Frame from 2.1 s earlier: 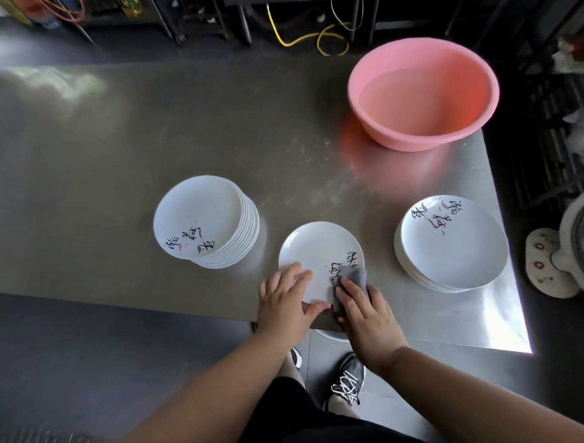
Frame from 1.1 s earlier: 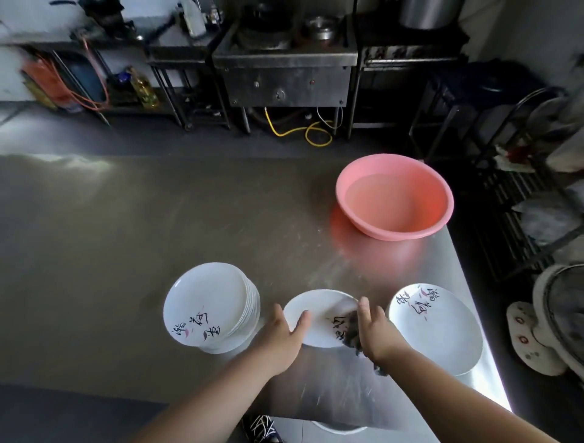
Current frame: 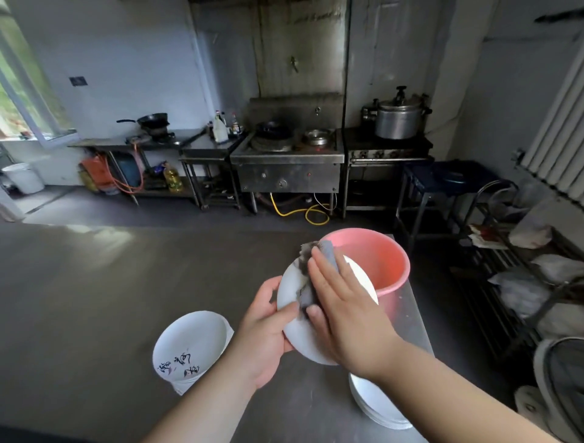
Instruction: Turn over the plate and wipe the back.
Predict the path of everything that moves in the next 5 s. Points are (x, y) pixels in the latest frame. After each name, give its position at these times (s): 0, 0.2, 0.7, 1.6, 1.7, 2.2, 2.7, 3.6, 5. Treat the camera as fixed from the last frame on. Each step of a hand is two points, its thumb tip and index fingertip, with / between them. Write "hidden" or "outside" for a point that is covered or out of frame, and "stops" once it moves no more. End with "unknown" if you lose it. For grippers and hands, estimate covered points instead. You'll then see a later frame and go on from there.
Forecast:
gray cleaning cloth: (315, 268) (306, 307) (307, 292) (289, 247) (283, 230) (271, 226) (278, 229) (303, 219) (290, 263)
white plate with calligraphy: (327, 307) (324, 297) (315, 292) (279, 272) (274, 268) (263, 256) (272, 270) (295, 257) (295, 257)
left hand: (300, 303)/(299, 279) (296, 299)/(294, 278) (283, 296)/(279, 273) (232, 275)/(236, 251) (224, 271)/(231, 247) (214, 262)/(220, 239) (216, 253)/(234, 237) (235, 249)/(252, 238) (261, 269)/(265, 258)
right hand: (312, 301)/(316, 259) (296, 368)/(305, 303) (291, 343)/(303, 282) (268, 275)/(291, 236) (272, 248)/(284, 215) (262, 239)/(281, 206) (285, 254)/(272, 215) (307, 234)/(300, 205) (257, 292)/(301, 261)

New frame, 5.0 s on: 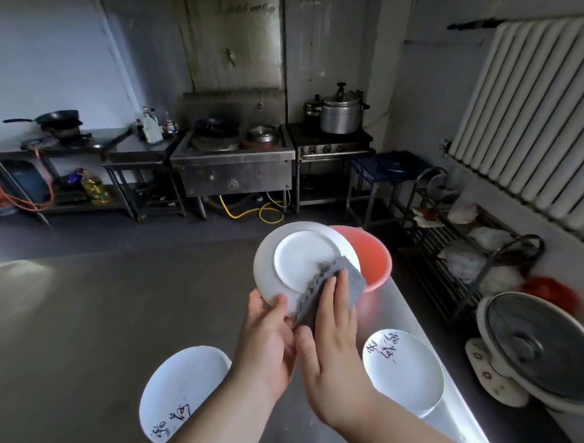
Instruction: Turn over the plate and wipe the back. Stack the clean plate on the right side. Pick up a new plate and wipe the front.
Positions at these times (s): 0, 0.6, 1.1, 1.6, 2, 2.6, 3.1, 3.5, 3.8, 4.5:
gray cleaning cloth: (330, 285) (408, 258) (477, 354) (478, 370) (453, 375) (387, 361) (331, 349) (331, 362) (330, 372) (329, 395)
white plate with calligraphy: (307, 271) (363, 276) (400, 340) (409, 365) (399, 376) (398, 376) (409, 367) stops
white plate with calligraphy: (185, 396) (185, 396) (185, 396) (185, 396) (185, 396) (185, 396) (185, 396) (193, 389) (192, 393) (282, 384)
left hand: (286, 294)/(287, 281) (353, 295)/(348, 278) (382, 336)/(387, 324) (402, 357)/(398, 347) (378, 371)/(371, 357) (372, 370)/(361, 355) (257, 350)/(249, 337) (161, 395)/(150, 382) (151, 405)/(148, 395) (243, 390)/(243, 377)
right hand: (304, 326)/(336, 279) (417, 259)/(405, 239) (456, 315)/(453, 349) (457, 349)/(449, 343) (444, 360)/(439, 354) (433, 353)/(443, 354) (317, 344)/(316, 328) (237, 357)/(249, 371) (228, 374)/(238, 377) (323, 376)/(328, 383)

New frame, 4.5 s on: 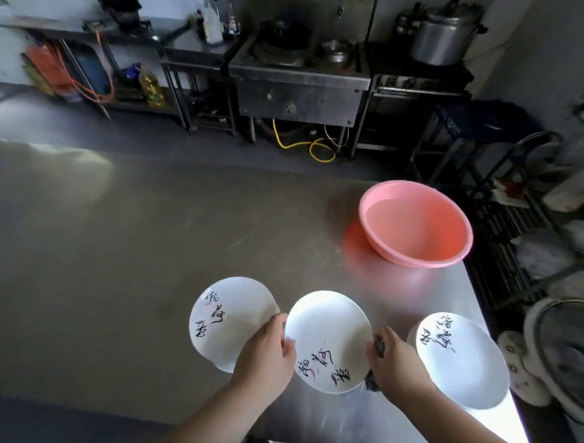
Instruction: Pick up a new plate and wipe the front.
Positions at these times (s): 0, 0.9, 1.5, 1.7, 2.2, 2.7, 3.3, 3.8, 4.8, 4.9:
gray cleaning cloth: (375, 365) (393, 367) (361, 357) (353, 354) (360, 368) (353, 384) (365, 383) (379, 368) (375, 361) (378, 374)
white plate with calligraphy: (328, 342) (348, 371) (346, 368) (347, 368) (347, 367) (347, 367) (346, 364) (345, 362) (341, 367) (342, 369)
left hand: (287, 335)/(289, 323) (322, 387)/(302, 348) (322, 394)/(310, 349) (326, 395)/(308, 350) (323, 395)/(309, 349) (322, 394)/(309, 348) (324, 390)/(308, 347) (326, 391)/(308, 346) (332, 420)/(322, 410) (343, 423)/(328, 412)
right hand: (372, 344)/(377, 353) (390, 364)/(394, 370) (336, 396)/(341, 351) (327, 392)/(329, 347) (340, 422)/(337, 372) outside/(347, 397) (359, 437)/(358, 388) (359, 406)/(366, 368) (363, 390)/(367, 353) (358, 417)/(365, 374)

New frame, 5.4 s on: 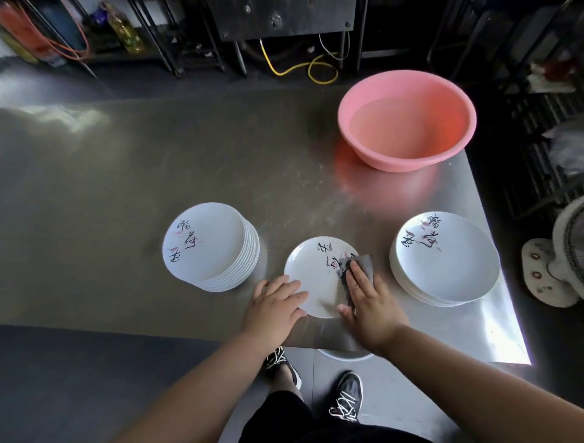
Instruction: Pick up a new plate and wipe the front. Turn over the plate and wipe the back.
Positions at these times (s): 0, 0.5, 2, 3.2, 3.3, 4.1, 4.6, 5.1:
gray cleaning cloth: (358, 273) (354, 285) (351, 302) (357, 300) (355, 295) (437, 164) (407, 128) (397, 148)
white plate with calligraphy: (324, 277) (324, 275) (330, 275) (321, 270) (321, 269) (350, 189) (421, 155) (398, 127)
left hand: (302, 317)/(305, 299) (319, 319)/(317, 307) (315, 313)/(311, 305) (302, 266)/(278, 262) (306, 260)/(282, 263) (314, 181)/(314, 156) (380, 150)/(376, 111) (357, 131)/(345, 86)
right hand: (338, 302)/(349, 269) (331, 317)/(347, 281) (320, 347)/(343, 322) (347, 270)/(357, 273) (352, 257)/(362, 265) (436, 158)/(432, 143) (380, 221)/(394, 130) (368, 257)/(381, 147)

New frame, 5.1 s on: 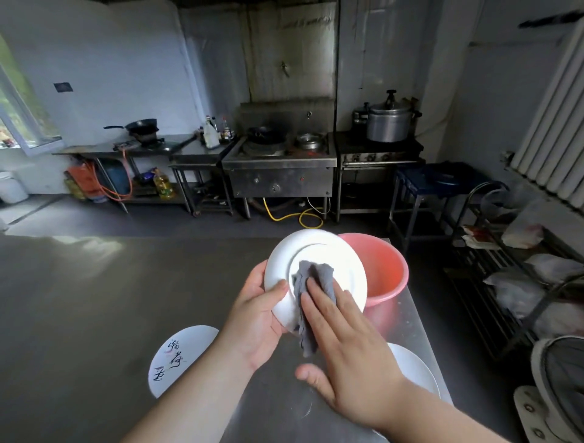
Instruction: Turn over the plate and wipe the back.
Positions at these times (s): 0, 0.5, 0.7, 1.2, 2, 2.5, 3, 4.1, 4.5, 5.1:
gray cleaning cloth: (312, 294) (306, 276) (312, 246) (297, 224) (283, 234) (284, 224) (290, 228) (292, 230) (306, 241) hidden
white plate with calligraphy: (316, 282) (298, 271) (286, 266) (264, 258) (262, 273) (257, 246) (272, 267) (270, 260) (274, 247) (327, 291)
left hand: (292, 284)/(290, 259) (266, 267)/(270, 245) (255, 264)/(258, 241) (226, 256)/(235, 233) (213, 251)/(238, 241) (223, 244)/(234, 224) (229, 246)/(248, 232) (233, 257)/(249, 236) (258, 260)/(257, 241) (297, 291)/(305, 264)
right hand: (295, 359)/(307, 293) (285, 335)/(302, 278) (287, 287)/(308, 239) (294, 245)/(295, 212) (296, 255)/(274, 223) (285, 231)/(293, 202) (300, 241)/(280, 218) (297, 232)/(305, 215) (279, 252)/(316, 230) (369, 253)/(363, 276)

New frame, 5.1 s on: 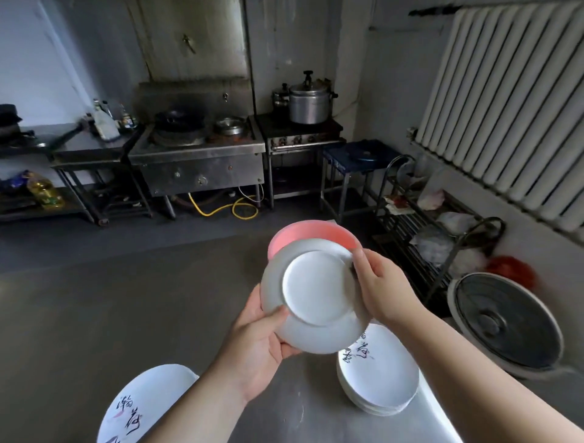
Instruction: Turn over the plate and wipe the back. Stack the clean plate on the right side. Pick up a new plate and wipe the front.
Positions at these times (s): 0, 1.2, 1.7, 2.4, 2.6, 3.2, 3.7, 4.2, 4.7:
gray cleaning cloth: hidden (426, 350) (418, 357) (334, 337) (275, 349) (217, 424) (246, 401) outside (330, 438)
white plate with calligraphy: (316, 296) (382, 369) (375, 368) (381, 358) stops
white plate with calligraphy: (148, 411) (148, 411) (148, 411) (148, 411) (148, 411) (148, 420) (188, 393) (280, 425) (286, 421)
left hand: (292, 308)/(290, 273) (358, 358)/(350, 355) (355, 362)/(333, 348) (255, 357)/(239, 344) (174, 388)/(162, 383) (110, 435)/(98, 440) (160, 410)/(155, 397) (246, 441)/(245, 427) (251, 441)/(252, 417)
right hand: (357, 248)/(351, 272) (422, 357)/(413, 348) (417, 346)/(408, 342) (319, 341)/(322, 324) (262, 348)/(269, 348) (195, 389)/(207, 386) (241, 370)/(246, 373) (324, 410)/(329, 413) (326, 409)/(332, 413)

